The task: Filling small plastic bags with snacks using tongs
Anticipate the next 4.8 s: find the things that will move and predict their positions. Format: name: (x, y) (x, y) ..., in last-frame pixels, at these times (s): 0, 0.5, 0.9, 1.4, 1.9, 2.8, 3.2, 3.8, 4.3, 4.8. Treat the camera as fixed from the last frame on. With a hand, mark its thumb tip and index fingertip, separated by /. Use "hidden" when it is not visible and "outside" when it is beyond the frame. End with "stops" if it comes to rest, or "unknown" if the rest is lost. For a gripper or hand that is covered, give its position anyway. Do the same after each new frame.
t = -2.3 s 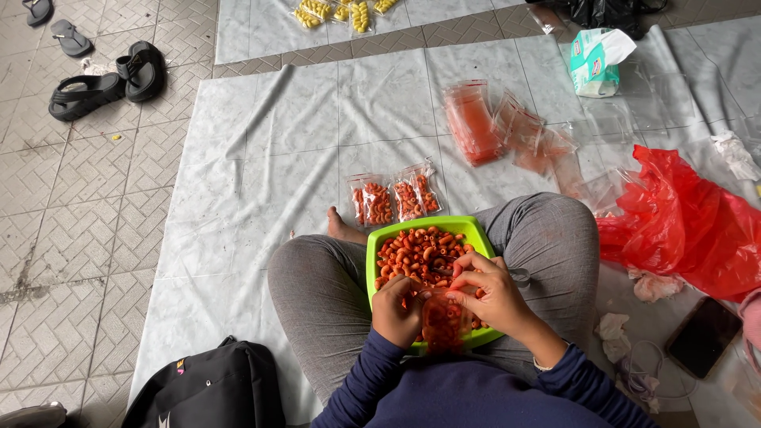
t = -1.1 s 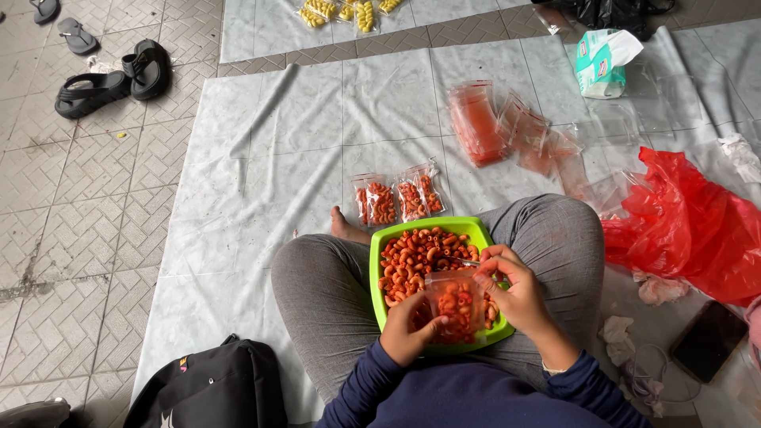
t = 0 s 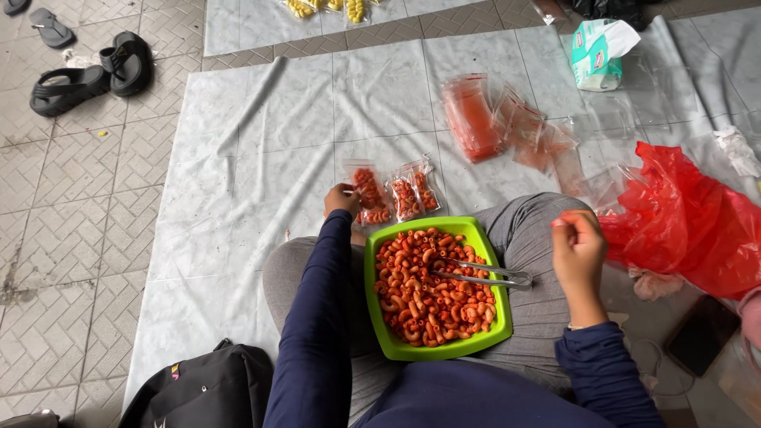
empty clear zip bag with orange tint: hidden hidden hidden hidden hidden (511, 173) (509, 177) (493, 190) (488, 196) (490, 188)
empty clear zip bag with orange tint: hidden hidden hidden hidden hidden (509, 177) (507, 179) (493, 195) (490, 200) (497, 193)
left hand: (357, 194)/(355, 189) (371, 205)/(364, 192) (368, 201)/(365, 189) (306, 258)/(298, 244) (307, 267)/(295, 248) (304, 265)/(292, 245) (305, 263)/(293, 244) (305, 263)/(294, 245) (305, 263)/(293, 244) (331, 259)/(329, 243)
right hand: (558, 221)/(556, 225) (529, 224)/(533, 229) (527, 226)/(531, 229) (527, 163)/(534, 164) (515, 171)/(522, 162) (507, 180)/(508, 181) (513, 159)/(522, 160) (493, 197)/(492, 179) (496, 189)/(485, 194) (510, 178)/(513, 165)

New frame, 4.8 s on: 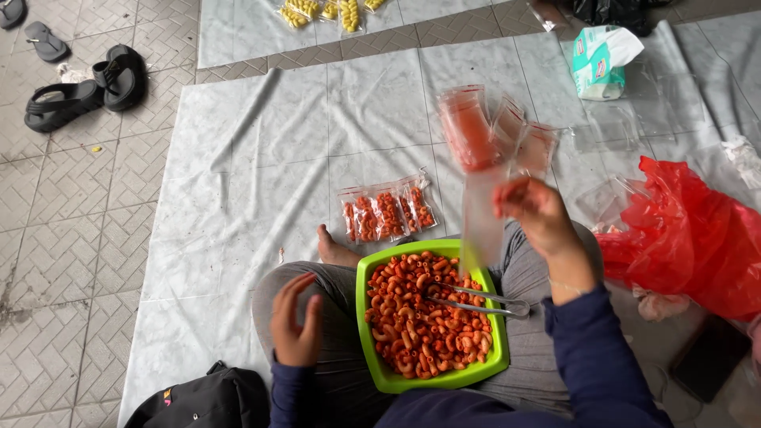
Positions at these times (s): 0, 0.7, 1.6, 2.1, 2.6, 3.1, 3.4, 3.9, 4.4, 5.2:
metal tongs: (480, 301) hidden (476, 304) (494, 300) (516, 300) (436, 360) (461, 328) (461, 330) (451, 339) (428, 343)
empty clear zip bag with orange tint: (482, 220) (449, 355) (400, 378) (386, 356) (386, 345) (405, 348) (395, 348) (396, 342) (392, 349) (386, 358)
left hand: (315, 296)/(314, 279) (414, 353)/(419, 297) (396, 355)/(409, 315) (412, 371)/(385, 307) (414, 365)/(393, 302) (439, 372)/(430, 316) (434, 365)/(410, 302) (433, 365)/(409, 299) (454, 369)/(441, 314) (438, 372)/(415, 307)
right hand: (502, 210)/(505, 197) (445, 320)/(458, 320) (508, 340)/(500, 303) (524, 314)/(517, 292) (570, 310)/(560, 281) (442, 381)/(434, 348) (501, 338)/(496, 305) (496, 340)/(488, 308) (449, 358)/(451, 329) (430, 359)/(429, 333)

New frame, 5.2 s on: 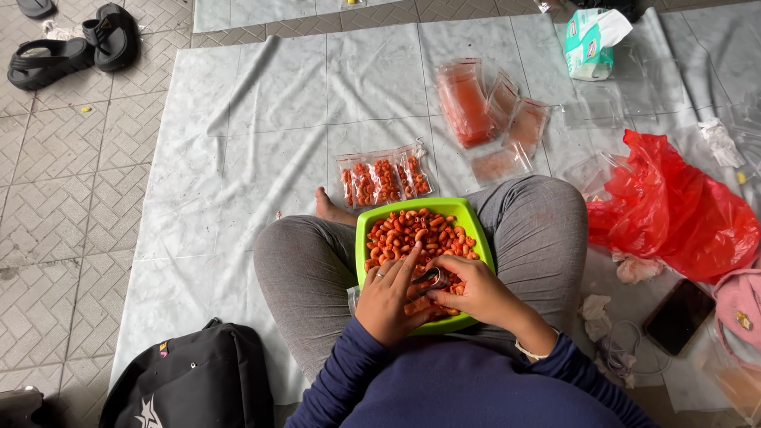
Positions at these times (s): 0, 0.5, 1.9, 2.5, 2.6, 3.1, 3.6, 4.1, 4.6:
metal tongs: (426, 284) (415, 268) (365, 294) (373, 292) (373, 289) (375, 290) (377, 288) (370, 285) (383, 274)
empty clear zip bag with orange tint: (386, 294) (395, 268) (341, 272) (358, 272) (354, 269) (360, 273) (363, 270) (345, 267) (353, 270)
left hand: (434, 308)/(416, 245) (398, 312)/(362, 245) (328, 256)/(318, 217) (359, 260)/(352, 219) (352, 256)/(346, 216) (363, 261)/(361, 221) (376, 262)/(374, 221) (359, 268)/(349, 215) (375, 268)/(372, 223)
right hand: (429, 292)/(428, 270) (436, 285)/(435, 260) (401, 328)/(408, 304) (404, 320)/(402, 322) (403, 321)/(407, 321) (399, 318)/(401, 317) (395, 314)/(393, 310) (397, 312)/(394, 306) (410, 304)/(396, 287)

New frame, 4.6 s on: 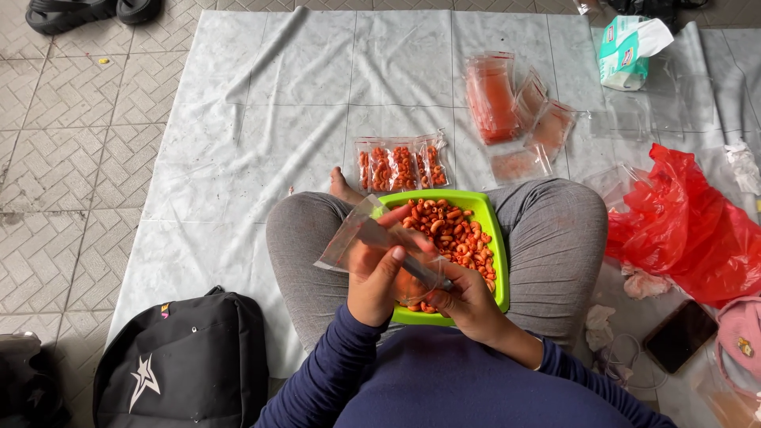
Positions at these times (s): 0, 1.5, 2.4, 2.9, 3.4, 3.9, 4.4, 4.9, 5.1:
metal tongs: (404, 258) (397, 261) (407, 270) (408, 270) (404, 263) (405, 266) (407, 252) (440, 244) (441, 244)
empty clear zip bag with orange tint: (380, 250) (372, 248) (386, 262) (388, 268) (388, 259) (385, 257) (386, 242) (399, 232) (406, 233)
left hand: (404, 250)/(404, 204) (396, 253)/(391, 205) (364, 253)/(372, 203) (387, 252)/(409, 235) (411, 257)/(424, 233) (386, 256)/(400, 213) (393, 263)/(389, 195) (342, 223)/(348, 196) (348, 221)/(367, 196)
right hand: (429, 291)/(415, 273) (429, 294)/(415, 280) (436, 291)/(431, 292) (438, 293)/(428, 283) (439, 287)/(429, 275) (429, 284)/(416, 271) (437, 278)/(427, 264) (463, 274)/(463, 270) (465, 273)/(466, 267)

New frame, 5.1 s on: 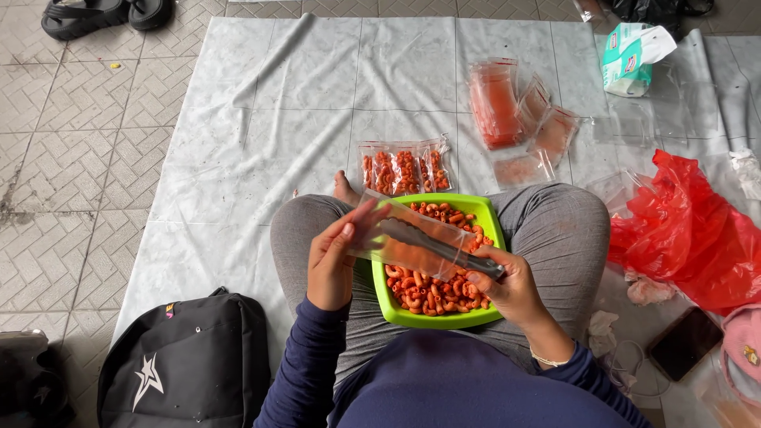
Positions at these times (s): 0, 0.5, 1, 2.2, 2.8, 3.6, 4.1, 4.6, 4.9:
metal tongs: (442, 248) (452, 248) (514, 220) (491, 227) (490, 243) (481, 246) (467, 245) (505, 221) (506, 228)
empty clear zip bag with orange tint: (407, 237) (404, 233) (366, 222) (387, 231) (388, 231) (391, 233) (399, 237) (388, 231) (387, 231)
left hand: (350, 225)/(369, 200) (354, 222)/(371, 202) (324, 224)/(333, 210) (341, 227)/(355, 212) (343, 226)/(358, 212) (346, 228)/(361, 216) (353, 230)/(369, 218) (343, 227)/(358, 215) (342, 226)/(356, 214)
right hand: (466, 278)/(467, 271) (481, 271)/(478, 264) (538, 224)/(549, 215) (490, 236)/(497, 218) (484, 257)/(491, 234) (477, 255)/(481, 236) (459, 254)/(464, 232) (515, 227)/(516, 205) (517, 231)/(518, 212)

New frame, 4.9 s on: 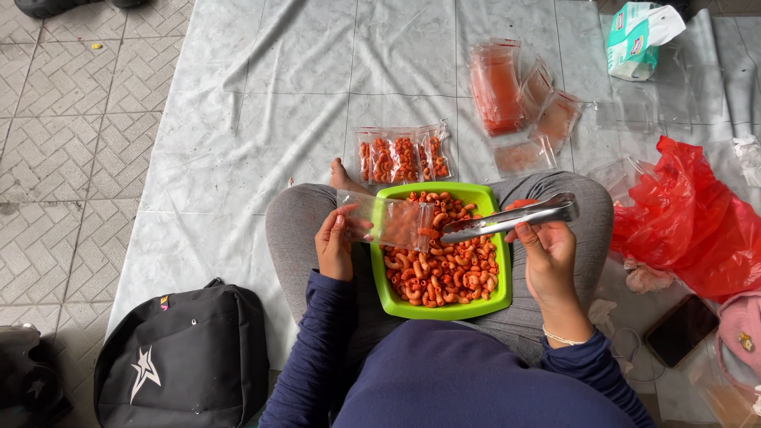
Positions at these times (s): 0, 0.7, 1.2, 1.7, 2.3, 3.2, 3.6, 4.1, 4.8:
metal tongs: (509, 219) (467, 220) (455, 220) (437, 228) (438, 245) (443, 235) (440, 240) (443, 232) (513, 210)
empty clear zip bag with orange tint: (385, 221) (415, 224) (410, 226) (403, 231) (410, 239) (412, 234) (408, 238) (410, 231) (399, 216)
left hand: (339, 217)/(354, 204) (369, 226)/(382, 216) (388, 229)/(388, 226) (387, 231)/(387, 225) (375, 225)/(385, 224) (364, 220)/(385, 224) (360, 218)/(380, 223) (375, 226)/(382, 204) (366, 223)/(363, 201)
right hand: (521, 222)/(522, 203) (474, 224)/(484, 207) (466, 219)/(473, 207) (446, 225)/(456, 210) (463, 248)/(464, 236) (472, 232)/(478, 225) (466, 235)/(473, 228) (471, 227)/(478, 224) (547, 204)/(547, 203)

